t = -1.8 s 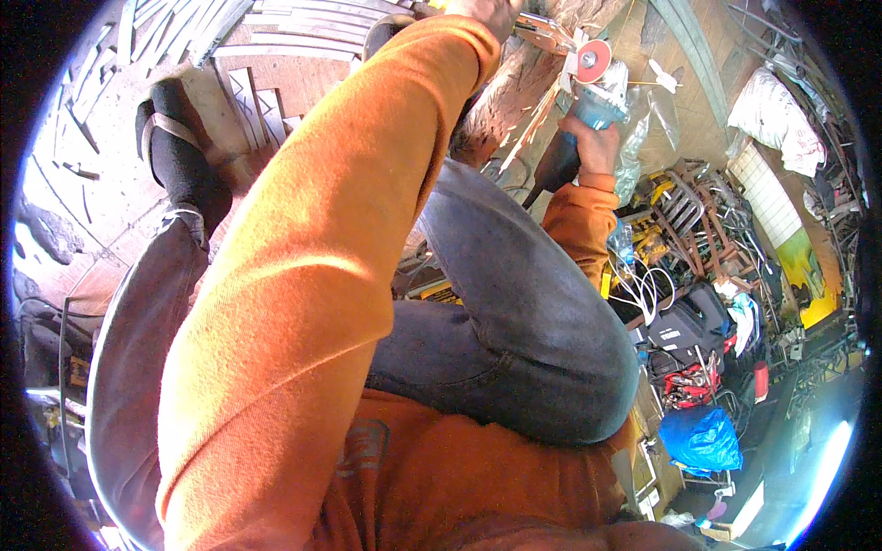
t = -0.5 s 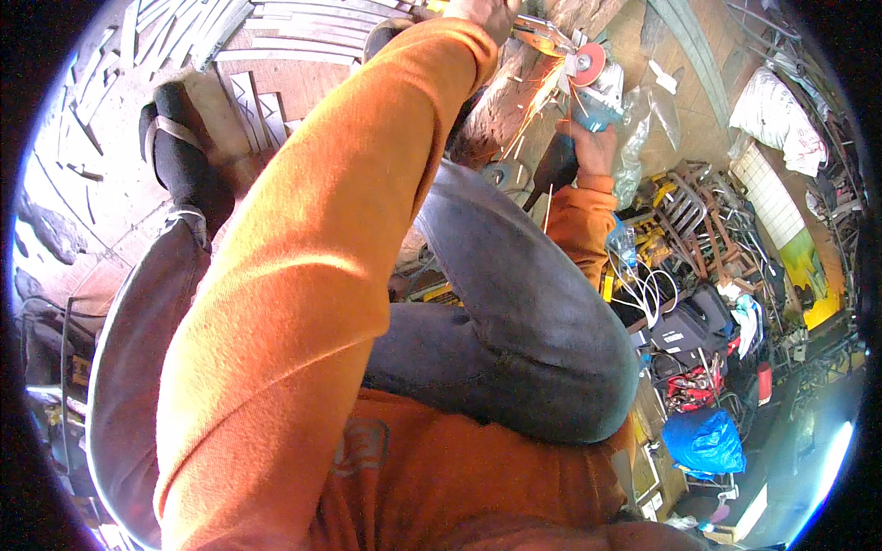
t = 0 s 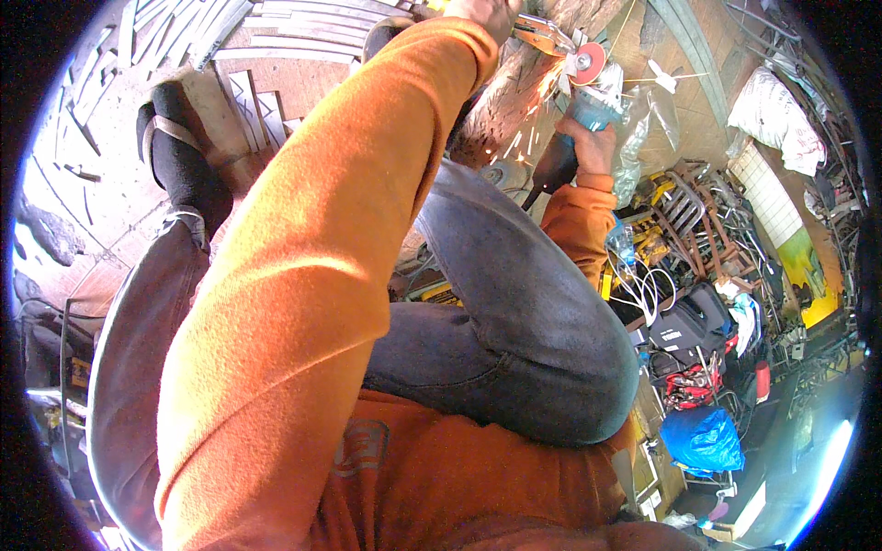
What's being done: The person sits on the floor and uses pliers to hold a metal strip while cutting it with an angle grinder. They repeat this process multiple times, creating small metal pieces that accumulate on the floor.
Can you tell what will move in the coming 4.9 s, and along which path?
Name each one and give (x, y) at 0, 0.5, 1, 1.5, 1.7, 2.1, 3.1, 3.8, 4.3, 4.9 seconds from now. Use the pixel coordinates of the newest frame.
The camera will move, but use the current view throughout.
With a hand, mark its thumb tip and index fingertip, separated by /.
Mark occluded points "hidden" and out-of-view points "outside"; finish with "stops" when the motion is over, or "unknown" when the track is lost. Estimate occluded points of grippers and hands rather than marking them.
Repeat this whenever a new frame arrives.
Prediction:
teal and black angle grinder: (586, 117) (586, 117) (586, 117) (579, 135) (567, 137) (550, 141) (539, 129) stops
locking pliers with yellow and black handles: (520, 28) (520, 28) (520, 29) (506, 22) (490, 28) (482, 33) (460, 51) stops
short flat metal strip: (568, 66) (568, 66) (568, 66) (568, 58) (559, 63) (550, 69) (518, 66) stops
left hand: (499, 10)/outside (499, 11)/outside (497, 12)/outside (495, 27)/(489, 5) (468, 27)/(475, 16) (451, 33)/(458, 24) (445, 59)/(433, 45) (446, 56)/(442, 42) (444, 58)/(436, 45) (444, 57)/(436, 46)
right hand: (560, 121)/(574, 109) (559, 119)/(576, 108) (558, 119)/(577, 105) (560, 135)/(572, 124) (546, 140)/(559, 127) (528, 144)/(540, 134) (514, 134)/(530, 115) stops

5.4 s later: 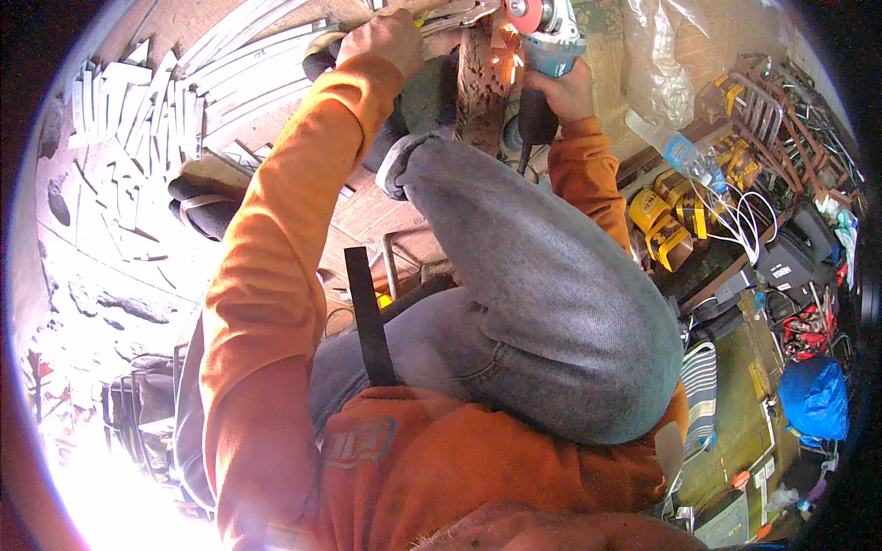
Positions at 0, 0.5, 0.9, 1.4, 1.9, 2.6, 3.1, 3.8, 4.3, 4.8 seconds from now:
teal and black angle grinder: (549, 65) (550, 58) (548, 53) (553, 52) (553, 50) (554, 47) (554, 43) (559, 38) stops
locking pliers with yellow and black handles: (423, 23) (424, 21) (425, 19) (433, 17) (434, 18) (434, 19) stops
short flat metal strip: (487, 10) (495, 15) (499, 16) (504, 13) (506, 14) (506, 13) (507, 12) (508, 5) stops
right hand: (518, 76)/(529, 49) (524, 65)/(536, 48) (516, 62)/(533, 41) (516, 61)/(537, 36) (518, 63)/(531, 40) (525, 56)/(535, 38) (519, 51)/(538, 30) (526, 46)/(545, 26) stops

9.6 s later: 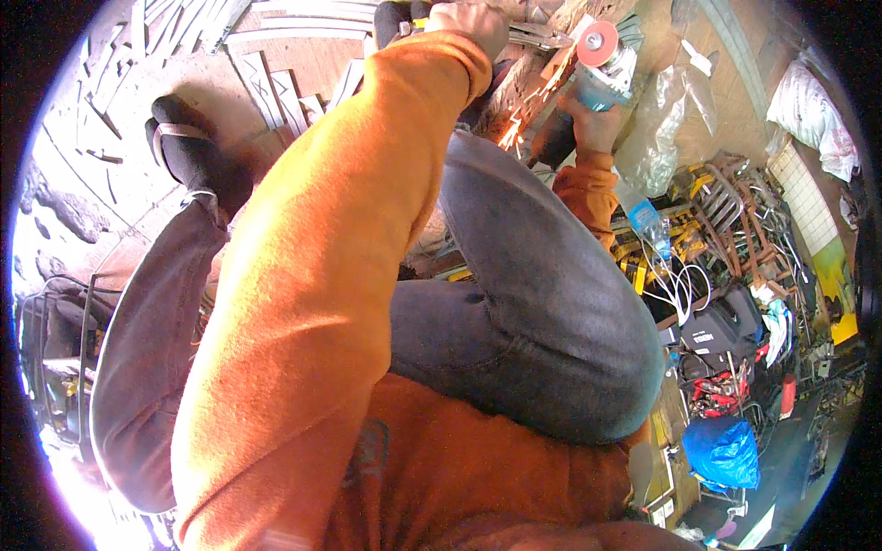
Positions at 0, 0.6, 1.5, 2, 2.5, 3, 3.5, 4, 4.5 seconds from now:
left hand: (488, 23)/(480, 32) (492, 23)/(484, 33) (492, 29)/(485, 31) (489, 28)/(482, 31) (490, 30)/(481, 30) (490, 28)/(484, 30) (491, 30)/(486, 32) (492, 30)/(487, 30) (502, 40)/(486, 30)
right hand: (560, 96)/(579, 83) (555, 105)/(579, 87) (561, 103)/(584, 89) (565, 89)/(581, 81) (570, 84)/(585, 78) (570, 89)/(586, 77) (571, 91)/(586, 78) (568, 94)/(588, 79) (572, 94)/(596, 79)

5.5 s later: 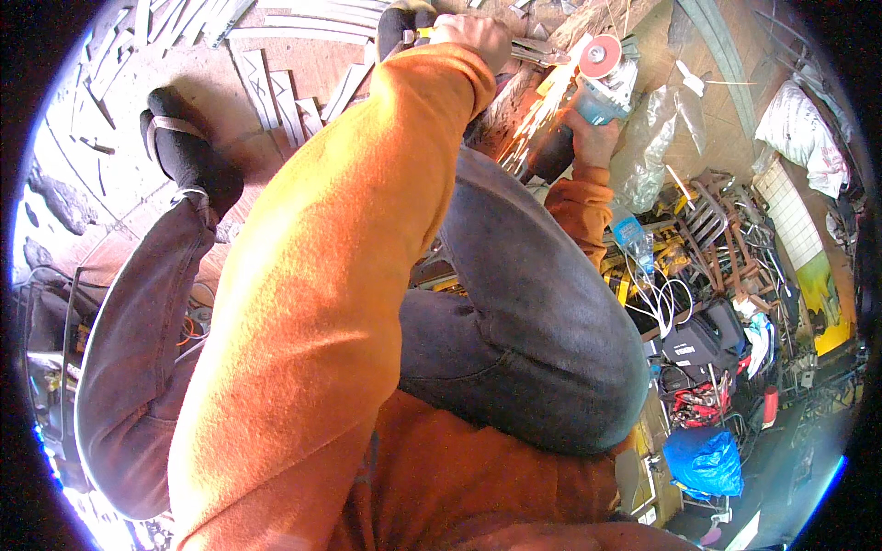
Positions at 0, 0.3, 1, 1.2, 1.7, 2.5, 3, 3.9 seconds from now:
teal and black angle grinder: (588, 110) (587, 112) (587, 113) (585, 112) (586, 114) (586, 115) (588, 110) (587, 129)
left hand: (506, 60)/(488, 46) (505, 63)/(487, 47) (492, 46)/(486, 47) stops
right hand: (567, 103)/(583, 96) (563, 111)/(582, 99) (558, 110)/(576, 97) (558, 114)/(579, 98) (555, 114)/(575, 101) (560, 122)/(580, 105) (564, 114)/(574, 102) (568, 140)/(572, 125)

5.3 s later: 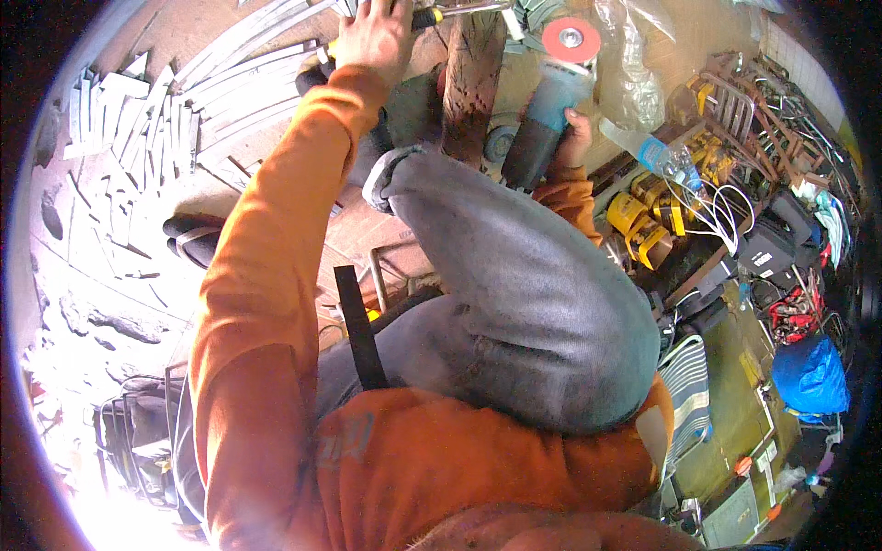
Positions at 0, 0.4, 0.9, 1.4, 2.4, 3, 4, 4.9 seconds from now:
teal and black angle grinder: (554, 101) (548, 107) (535, 104) (545, 96) (545, 66) (542, 48) (549, 29) (544, 15)
right hand: (566, 110)/(538, 90) (538, 118)/(527, 92) (503, 120)/(536, 85) (516, 110)/(545, 77) (520, 83)/(548, 54) (522, 63)/(545, 36) (527, 39)/(553, 15) (525, 27)/(552, 9)

